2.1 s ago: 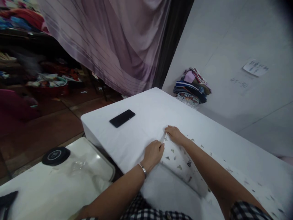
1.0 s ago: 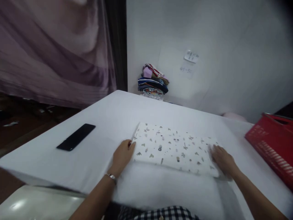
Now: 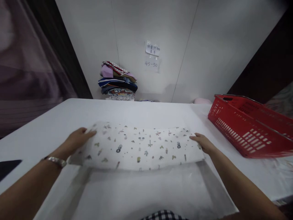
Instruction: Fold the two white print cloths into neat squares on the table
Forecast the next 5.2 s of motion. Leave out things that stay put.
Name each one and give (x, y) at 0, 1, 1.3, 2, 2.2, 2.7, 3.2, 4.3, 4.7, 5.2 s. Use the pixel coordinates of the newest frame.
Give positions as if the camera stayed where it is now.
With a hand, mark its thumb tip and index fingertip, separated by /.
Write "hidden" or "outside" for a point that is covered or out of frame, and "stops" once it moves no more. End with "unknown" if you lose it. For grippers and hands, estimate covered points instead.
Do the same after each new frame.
white printed cloth: (142, 147) (131, 132) (130, 131) (134, 132) (133, 131) (130, 128) (131, 129) (131, 129) (132, 130) (136, 135)
left hand: (94, 131)/(86, 131) (168, 158)/(169, 146) (158, 141)/(158, 138) (170, 151)/(167, 147) (168, 126)/(168, 123) (168, 122)/(168, 122) (171, 127)/(171, 127) (170, 125)/(172, 123) (171, 123)/(172, 121) (173, 130)/(175, 129)
right hand: (190, 138)/(190, 137) (174, 152)/(170, 150) (174, 138)/(173, 136) (172, 129)/(172, 126) (172, 129)/(171, 126) (172, 129)/(172, 126) (173, 129)/(173, 124) (170, 144)/(169, 145) (171, 158)/(169, 154) (177, 165)/(176, 152)

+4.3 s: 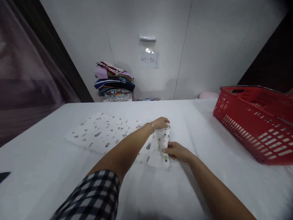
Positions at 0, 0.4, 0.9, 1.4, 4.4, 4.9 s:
white printed cloth: (121, 134) (121, 136) (128, 140) (125, 138) (133, 145) (129, 143)
left hand: (167, 127)/(169, 124) (167, 125)/(169, 122) (170, 133)/(173, 130) (157, 131)/(158, 123) (96, 129)/(89, 127) unknown
right hand: (164, 151)/(164, 152) (164, 169)/(163, 163) (172, 176)/(172, 159) (153, 168)/(152, 153) (173, 123)/(178, 120) (183, 144)/(186, 140)

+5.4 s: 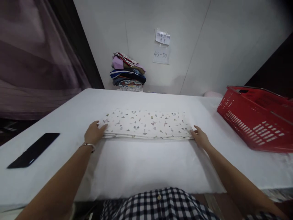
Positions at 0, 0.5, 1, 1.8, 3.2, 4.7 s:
left hand: (107, 124)/(100, 122) (146, 139)/(148, 133) (147, 136)/(150, 132) (164, 135)/(165, 132) (193, 132)/(191, 128) (179, 135)/(182, 134)
right hand: (191, 131)/(193, 127) (189, 137)/(185, 134) (191, 139)/(187, 135) (194, 135)/(189, 131) (193, 134)/(194, 126) (195, 134)/(196, 129)

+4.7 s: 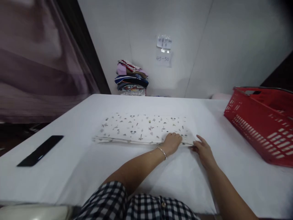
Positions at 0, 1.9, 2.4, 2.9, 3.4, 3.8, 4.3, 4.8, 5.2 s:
white printed cloth: (145, 129) (154, 133) (152, 132) (146, 134) (141, 134) (137, 135) stops
left hand: (177, 141)/(180, 140) (114, 138)/(119, 136) (99, 142)/(108, 134) (98, 140)/(102, 131) (98, 139)/(98, 131) (98, 136)/(97, 133) (93, 135)/(94, 135) (101, 141)/(100, 142) (101, 140)/(101, 139)

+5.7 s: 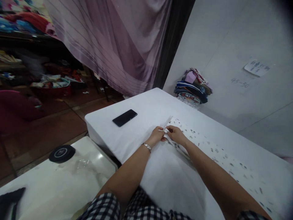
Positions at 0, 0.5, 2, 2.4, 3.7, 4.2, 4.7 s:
white printed cloth: (215, 159) (215, 158) (215, 164) (215, 163) (216, 165) (218, 168) (214, 168)
left hand: (166, 132)/(164, 129) (165, 132)/(163, 129) (162, 132)/(161, 128) (165, 133)/(163, 130) (168, 134)/(163, 130) (170, 137)/(164, 134) (166, 137)/(163, 134)
right hand: (169, 134)/(165, 132) (168, 135)/(164, 133) (179, 146)/(174, 143) (177, 150)/(173, 146) unknown

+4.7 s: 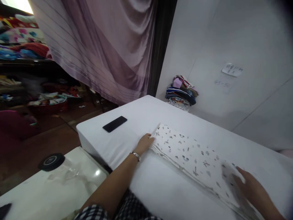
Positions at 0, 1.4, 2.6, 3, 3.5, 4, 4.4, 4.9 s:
white printed cloth: (199, 163) (195, 153) (196, 158) stops
right hand: (235, 175)/(233, 170) (161, 131)/(161, 133) (151, 140)/(153, 140) (152, 137)/(154, 139) (159, 136)/(160, 139) (153, 137)/(154, 139) (159, 140)/(157, 135) (186, 170)/(183, 161)

